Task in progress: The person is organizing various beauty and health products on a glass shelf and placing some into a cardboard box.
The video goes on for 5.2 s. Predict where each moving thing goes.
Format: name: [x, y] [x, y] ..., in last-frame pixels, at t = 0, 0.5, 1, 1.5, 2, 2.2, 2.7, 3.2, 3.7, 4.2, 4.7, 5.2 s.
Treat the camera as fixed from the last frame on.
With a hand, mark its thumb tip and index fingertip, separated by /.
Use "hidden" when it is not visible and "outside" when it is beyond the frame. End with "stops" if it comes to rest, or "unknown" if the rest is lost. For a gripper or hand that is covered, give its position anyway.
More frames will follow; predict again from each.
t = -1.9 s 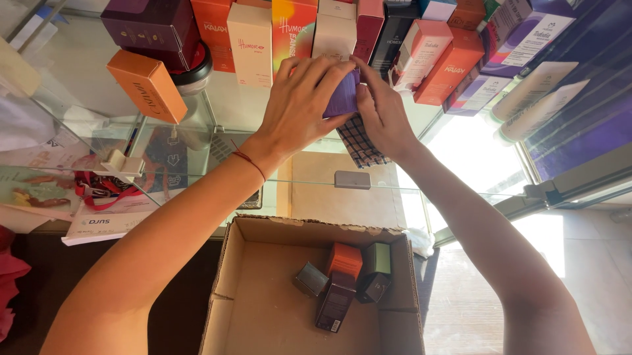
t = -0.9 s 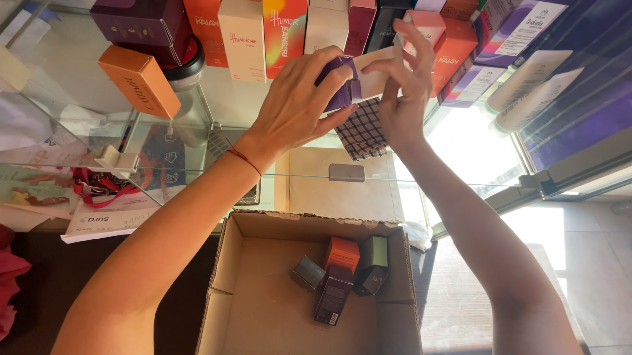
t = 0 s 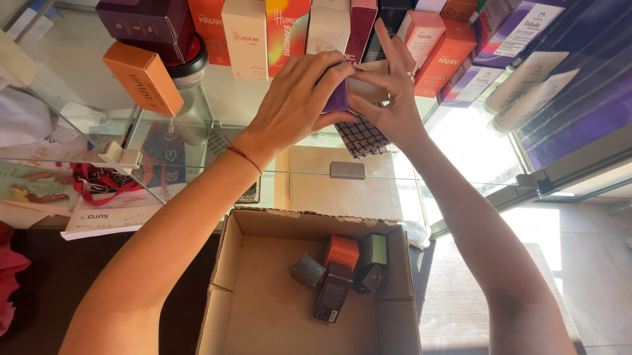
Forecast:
purple product carton: [336, 95] [316, 87] [240, 69] [235, 80] stops
white bottle with purple label: hidden [351, 76] [350, 91] [349, 97] [366, 74] [359, 74] [342, 77] [344, 79] [344, 90] [342, 41] [345, 82] [344, 40]
checkered cloth: [361, 134] [361, 134] [361, 134] [367, 135] [400, 103] [407, 53] [362, 65] [365, 69] [368, 67] [348, 88] [368, 63] [351, 82]
left hand: [360, 119]/[351, 70] [347, 112]/[329, 56] [264, 65]/[208, 22] [374, 127]/[341, 52] [382, 101]/[375, 49] [377, 103]/[357, 53] [364, 94]/[353, 64] [362, 99]/[347, 73] [352, 70]/[359, 62] [329, 28]/[366, 53] [345, 52]/[366, 52] [325, 30]/[360, 43]
right hand: [347, 97]/[344, 71] [368, 81]/[362, 58] [360, 82]/[359, 65] [375, 116]/[368, 100] [398, 103]/[403, 85] [415, 60]/[424, 49] [353, 84]/[361, 51] [352, 90]/[361, 57] [364, 83]/[357, 65] [337, 108]/[326, 100] [372, 82]/[364, 61] [341, 107]/[336, 91]

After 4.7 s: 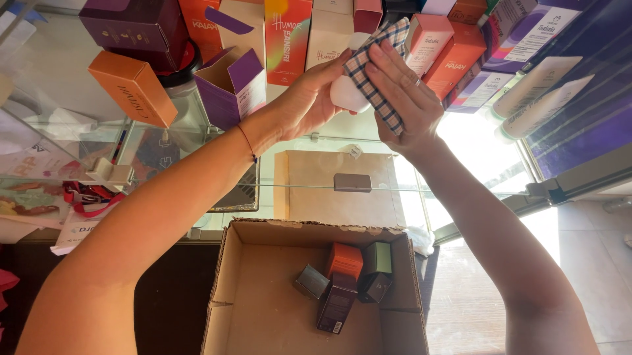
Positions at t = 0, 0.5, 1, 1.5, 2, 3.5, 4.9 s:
white bottle with purple label: [349, 89] [347, 45] [342, 87] [340, 41] [353, 69] [380, 111] [372, 75]
checkered cloth: [377, 73] [358, 93] [376, 73] [355, 97] [378, 68] [379, 76] [355, 125]
left hand: [348, 58]/[370, 57] [327, 35]/[364, 48] [347, 50]/[374, 55] [320, 22]/[356, 35] [356, 60]/[380, 65] [371, 129]/[390, 86] [376, 95]/[368, 46]
right hand: [378, 91]/[370, 68] [345, 116]/[340, 100] [378, 94]/[365, 69] [341, 118]/[332, 102] [362, 101]/[378, 52] [429, 54]/[355, 62] [408, 101]/[388, 38]

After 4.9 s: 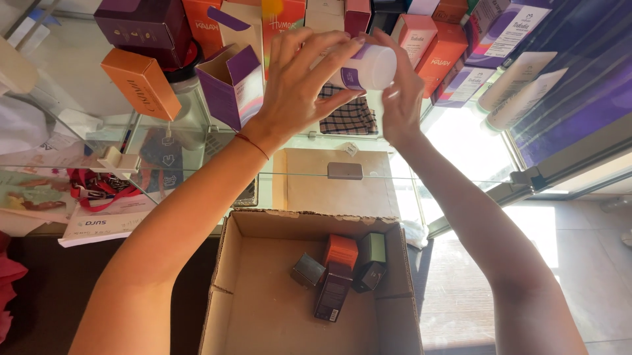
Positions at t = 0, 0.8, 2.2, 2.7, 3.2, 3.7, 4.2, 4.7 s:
purple product carton: [232, 87] [230, 81] [316, 92] [319, 96] [324, 87] [318, 87] [312, 86] [310, 86]
white bottle with purple label: [362, 68] [369, 66] [357, 75] [339, 84] hidden hidden hidden hidden
left hand: [367, 86]/[358, 41] [246, 87]/[201, 46] [324, 105]/[324, 59] [325, 111]/[330, 66] [323, 106]/[331, 72] [329, 101]/[318, 75] [321, 99]/[317, 60] [323, 104]/[300, 60]
right hand: [394, 89]/[376, 34] [348, 88]/[383, 45] [346, 97]/[386, 51] [332, 96]/[342, 64] [342, 81]/[346, 70] [341, 97]/[339, 70] [322, 121]/[318, 93] [341, 156]/[335, 108]

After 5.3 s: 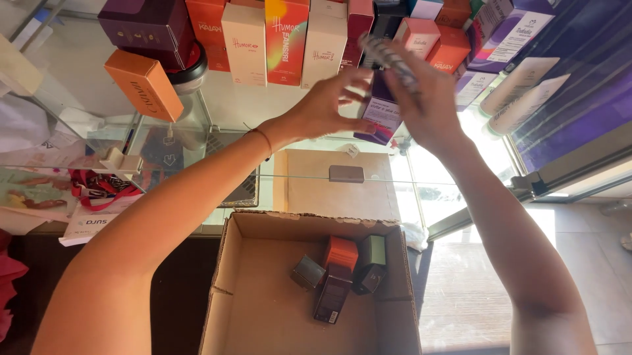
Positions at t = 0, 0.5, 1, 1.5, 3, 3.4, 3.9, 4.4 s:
purple product carton: [381, 110] [359, 110] [354, 84] [359, 42] [357, 52] [359, 63] [363, 72] [363, 98]
checkered cloth: [391, 61] [360, 86] [370, 45] [345, 100] [348, 107] [409, 53] [400, 68] [386, 71]
left hand: [373, 133]/[374, 75] [363, 124]/[353, 82] [347, 66]/[357, 50] [340, 47]/[338, 21] [336, 41]/[378, 62] [346, 56]/[370, 59] [370, 102]/[344, 35] [371, 138]/[371, 62]
right hand: [388, 72]/[383, 46] [389, 111]/[352, 77] [361, 99]/[361, 42] [337, 111]/[328, 108] [342, 130]/[336, 114] [397, 88]/[417, 26] [428, 63]/[377, 54] [407, 60]/[348, 82]

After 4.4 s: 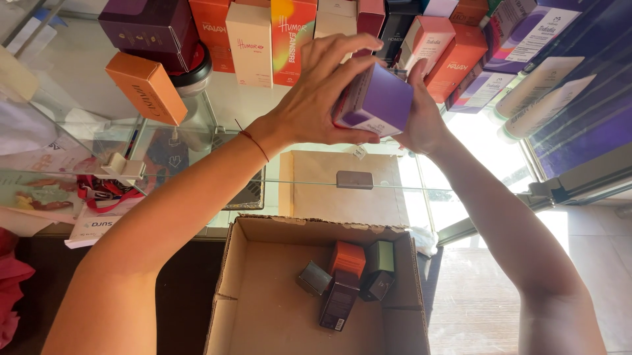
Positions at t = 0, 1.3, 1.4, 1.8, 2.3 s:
purple product carton: [374, 101] [357, 68] [362, 71] [390, 56] [373, 72]
checkered cloth: [398, 72] [363, 138] stops
left hand: [382, 143]/[383, 63] [367, 102]/[343, 32] [369, 104]/[353, 36] [363, 107]/[348, 81] [358, 109]/[343, 86]
right hand: [421, 60]/[357, 84] [344, 117]/[385, 36] [352, 103]/[398, 32] [379, 81]/[422, 31] [368, 88]/[392, 48]

